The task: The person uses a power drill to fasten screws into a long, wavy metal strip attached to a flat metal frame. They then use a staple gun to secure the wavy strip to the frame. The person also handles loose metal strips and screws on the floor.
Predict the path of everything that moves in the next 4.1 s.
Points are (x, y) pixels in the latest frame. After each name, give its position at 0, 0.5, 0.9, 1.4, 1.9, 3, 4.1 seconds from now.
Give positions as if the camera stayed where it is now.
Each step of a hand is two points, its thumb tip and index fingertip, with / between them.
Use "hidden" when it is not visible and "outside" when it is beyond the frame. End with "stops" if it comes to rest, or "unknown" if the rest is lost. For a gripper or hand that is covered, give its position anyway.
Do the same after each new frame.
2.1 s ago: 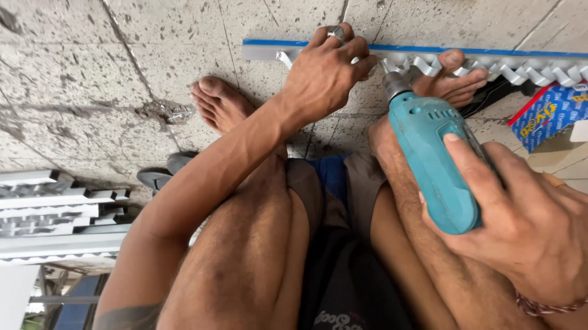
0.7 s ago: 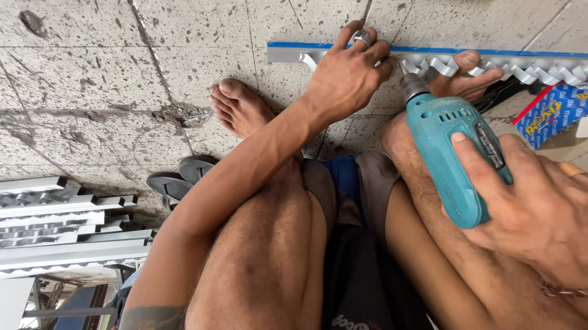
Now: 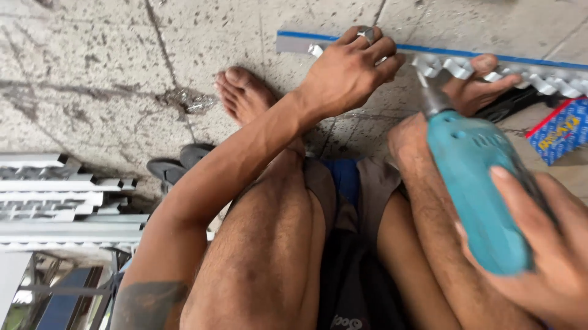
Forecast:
teal power drill: (478, 179) (445, 160) (440, 158) (431, 157) (427, 157) (437, 161) (394, 155)
blue-edged metal bar with attached wavy strip: (446, 60) (437, 52) (435, 52) (443, 48) (444, 48) (450, 53) (417, 53)
left hand: (390, 71)/(396, 52) (372, 72)/(374, 53) (371, 66)/(374, 47) (375, 64)/(380, 43) (372, 62)/(379, 39) (373, 62)/(375, 39) (330, 64)/(326, 49)
right hand: (471, 220)/(494, 182) (450, 189)/(459, 150) (443, 192)/(453, 146) (442, 198)/(435, 138) (443, 205)/(430, 138) (450, 210)/(444, 147) (409, 200)/(396, 140)

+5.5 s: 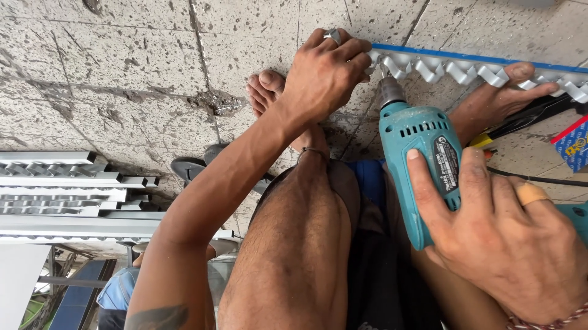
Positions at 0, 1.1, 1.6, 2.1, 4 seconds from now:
teal power drill: (421, 165) hidden hidden outside outside
blue-edged metal bar with attached wavy strip: (469, 64) (468, 62) (566, 132) hidden hidden
left hand: (368, 67)/(364, 58) (370, 64)/(364, 53) (373, 74)/(384, 65) unknown

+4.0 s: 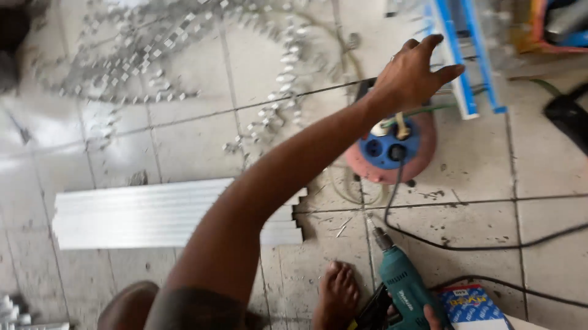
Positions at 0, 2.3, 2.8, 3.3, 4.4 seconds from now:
loose wavy metal strip: hidden (84, 310) outside (159, 303) (186, 301)
left hand: (459, 69)/(436, 36) (170, 254)/(171, 254) (227, 286)/(231, 287) (255, 283)/(259, 277) (151, 284)/(125, 291)

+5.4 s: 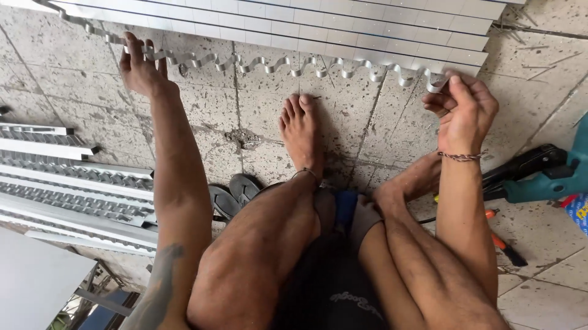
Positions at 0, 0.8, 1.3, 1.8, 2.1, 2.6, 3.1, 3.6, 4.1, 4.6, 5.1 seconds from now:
loose wavy metal strip: (253, 64) (210, 88) (206, 74) (253, 49) (321, 31) (318, 40) (299, 67) (256, 92) (277, 105) (360, 127) (393, 122)
left hand: (129, 37)/(134, 40) (107, 73)/(114, 82) (93, 23)/(79, 36) outside outside outside (186, 39)/(181, 41) (427, 124)/(438, 94) (467, 105)/(460, 104) (431, 114)/(438, 107) (449, 90)/(454, 90)
right hand: (456, 81)/(451, 73) (405, 82)/(399, 79) (432, 90)/(426, 88) (498, 99)/(491, 97) (548, 105)/(543, 104) (538, 111)/(544, 93) (502, 100)/(499, 87) (483, 115)/(475, 106) (422, 124)/(420, 114) (472, 96)/(463, 96) (408, 113)/(404, 113)

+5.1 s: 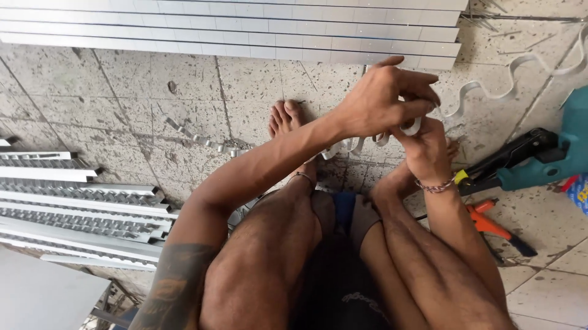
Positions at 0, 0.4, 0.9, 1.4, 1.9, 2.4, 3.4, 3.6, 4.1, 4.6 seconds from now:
loose wavy metal strip: (379, 139) (438, 126) (429, 114) (421, 126) (423, 110) (425, 127) (432, 113) (430, 115) (460, 96) (438, 109)
left hand: (426, 108)/(432, 107) (423, 134)/(413, 133) (439, 96)/(432, 104) (457, 96)/(450, 94) (433, 99)/(426, 99) (450, 111)/(453, 88) (460, 90)/(458, 92) (455, 91)/(460, 85) (442, 111)/(431, 111) (442, 97)/(447, 88)
right hand: (395, 129)/(391, 129) (456, 101)/(441, 107) (432, 125)/(438, 97) (431, 114)/(421, 112) (453, 112)/(456, 91) (432, 115)/(420, 113) (421, 126)/(412, 123) (427, 118)/(416, 118) (472, 106)/(457, 99) (416, 119)/(413, 119)

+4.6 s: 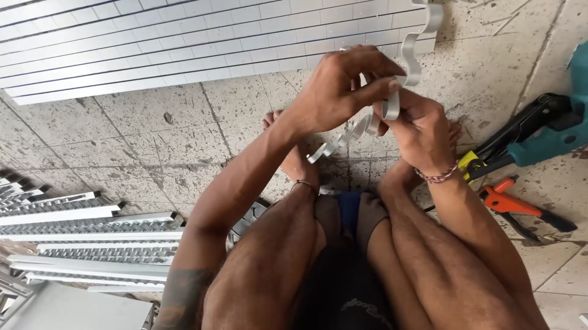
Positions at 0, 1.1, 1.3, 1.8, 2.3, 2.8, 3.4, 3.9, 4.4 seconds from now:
loose wavy metal strip: (395, 96) (375, 77) (377, 79) (365, 85) (375, 86) (323, 67) (225, 106) (268, 142) (417, 132)
left hand: (391, 86)/(397, 74) (364, 92)/(364, 102) (358, 138)/(353, 139) (361, 137)/(357, 135) (349, 173)/(335, 170) (309, 161)/(307, 157) (203, 100)/(236, 79) (361, 153)/(360, 109) (417, 139)/(420, 121)
right hand: (379, 109)/(375, 110) (368, 121)/(367, 137) (374, 115)/(377, 136) (366, 154)/(363, 165) (355, 152)/(355, 158) (358, 177)/(365, 179) (402, 116)/(399, 105) (394, 94)/(388, 87) (423, 95)/(416, 90)

